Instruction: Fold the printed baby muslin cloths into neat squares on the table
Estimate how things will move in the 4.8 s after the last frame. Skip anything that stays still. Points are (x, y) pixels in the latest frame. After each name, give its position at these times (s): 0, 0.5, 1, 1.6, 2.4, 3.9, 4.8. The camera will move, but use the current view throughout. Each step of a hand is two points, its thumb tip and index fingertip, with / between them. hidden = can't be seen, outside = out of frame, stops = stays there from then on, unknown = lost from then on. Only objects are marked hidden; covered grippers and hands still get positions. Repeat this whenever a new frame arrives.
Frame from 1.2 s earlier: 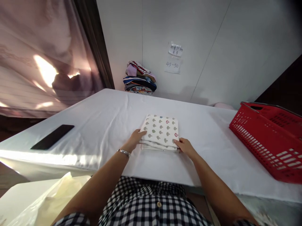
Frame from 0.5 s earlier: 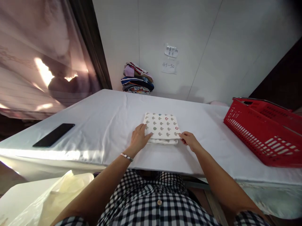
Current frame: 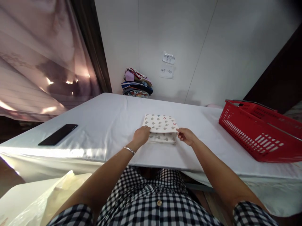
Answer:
white printed muslin cloth: (160, 127) (159, 128) (160, 127) (161, 129) (160, 129) (162, 130) (161, 133)
left hand: (147, 132)/(150, 131) (143, 135)/(146, 132) (142, 134)/(145, 131) (145, 138)/(150, 135) (147, 140)/(151, 139) (149, 121)/(145, 119) (155, 123)/(153, 118)
right hand: (175, 131)/(178, 133) (171, 139)/(175, 140) (175, 133)/(179, 135) (176, 137)/(177, 136) (170, 143)/(166, 142) (150, 144)/(145, 138) (159, 121)/(161, 116)

